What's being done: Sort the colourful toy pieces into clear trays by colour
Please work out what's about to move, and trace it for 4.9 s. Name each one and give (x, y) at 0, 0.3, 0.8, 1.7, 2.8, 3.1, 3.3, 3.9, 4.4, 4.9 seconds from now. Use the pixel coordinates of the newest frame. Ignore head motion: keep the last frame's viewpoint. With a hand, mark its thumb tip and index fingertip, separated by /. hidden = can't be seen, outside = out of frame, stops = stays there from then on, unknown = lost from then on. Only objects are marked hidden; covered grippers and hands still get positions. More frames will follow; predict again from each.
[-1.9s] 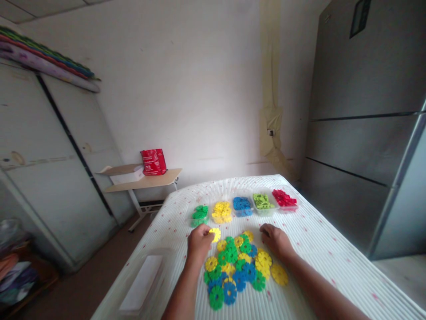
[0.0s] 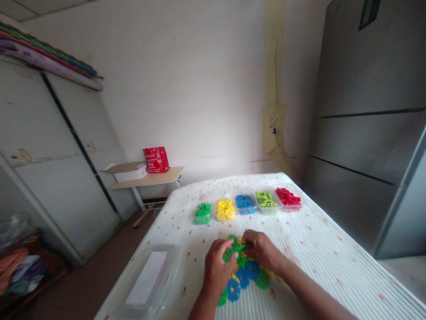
green flower-shaped disc: (237, 250) (237, 250) (202, 203) hidden hidden hidden hidden hidden hidden hidden
green flower-shaped disc: hidden hidden (233, 240) (233, 240) (231, 238) (213, 213) (205, 209) hidden hidden hidden
yellow flower-shaped disc: hidden hidden hidden hidden hidden hidden hidden (250, 237) (250, 235) (246, 227)
left hand: (232, 254)/(235, 242) (233, 254)/(237, 255) (200, 202)/(200, 200) (204, 243)/(208, 241) stops
right hand: (250, 251)/(245, 250) (250, 253)/(240, 248) (256, 243)/(252, 246) (240, 249)/(235, 240) (234, 243)/(232, 241) (213, 216)/(212, 212) (213, 207)/(211, 201) (256, 227)/(251, 228) (253, 239)/(248, 232) (247, 227)/(246, 226)

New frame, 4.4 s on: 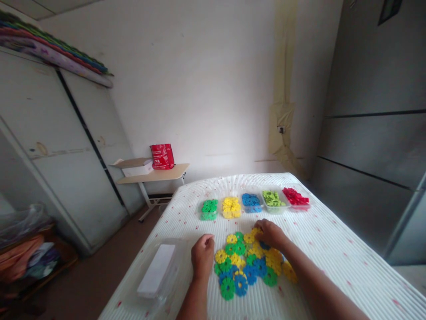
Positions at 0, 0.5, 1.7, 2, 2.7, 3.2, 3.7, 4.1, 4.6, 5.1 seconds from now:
yellow flower-shaped disc: (256, 233) (253, 224) hidden hidden hidden hidden hidden hidden hidden hidden
yellow flower-shaped disc: hidden hidden (275, 249) (278, 239) (277, 234) (279, 237) (280, 228) (240, 199) hidden hidden
blue flower-shaped disc: (265, 244) (265, 244) (264, 241) (260, 234) (260, 234) (260, 234) (260, 234) (260, 234) (260, 234) (268, 231)
right hand: (260, 236)/(255, 230) (255, 225)/(253, 223) (276, 257)/(267, 242) (278, 239)/(272, 229) (283, 233)/(273, 226) (282, 248)/(274, 230) (281, 227)/(279, 233) (243, 198)/(240, 196) (262, 230)/(263, 227) (271, 234)/(266, 233)

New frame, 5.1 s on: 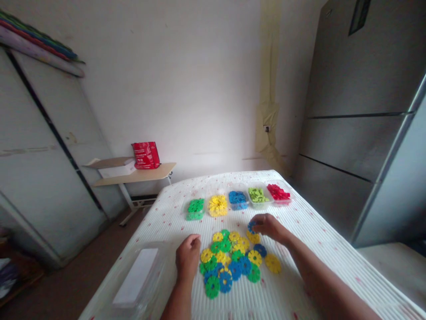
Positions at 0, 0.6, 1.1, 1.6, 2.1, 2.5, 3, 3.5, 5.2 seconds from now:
blue flower-shaped disc: (252, 227) (263, 242) (241, 193) hidden hidden hidden hidden hidden hidden
blue flower-shaped disc: (260, 251) (263, 249) (242, 195) hidden hidden hidden hidden hidden hidden
yellow flower-shaped disc: (206, 256) (206, 256) (206, 256) (206, 256) (205, 254) (207, 231) hidden hidden hidden
left hand: (197, 239)/(200, 237) (197, 239)/(200, 237) (197, 239)/(200, 237) (200, 246)/(205, 241) (203, 255)/(202, 252) (206, 231)/(207, 230) (213, 240)/(218, 234) (216, 240)/(216, 238) unknown
right hand: (255, 229)/(251, 229) (270, 251)/(264, 245) (246, 196)/(245, 192) (265, 225)/(261, 227) (262, 225)/(260, 229) (262, 225)/(260, 229) (262, 225)/(260, 229) (262, 224)/(260, 228) (227, 236)/(224, 231)

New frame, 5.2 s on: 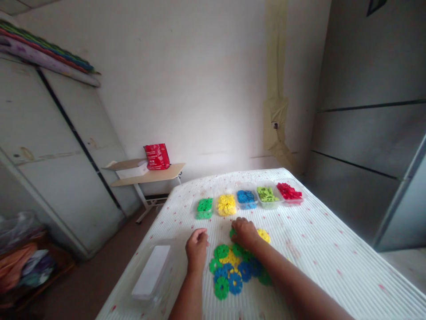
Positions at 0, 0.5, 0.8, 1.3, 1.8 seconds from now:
green flower-shaped disc: (233, 234) (237, 246) (236, 246) hidden hidden
right hand: (236, 235)/(233, 230) (242, 249)/(235, 245) (244, 250)/(233, 244) (219, 203)/(217, 196) (274, 223)/(270, 226)

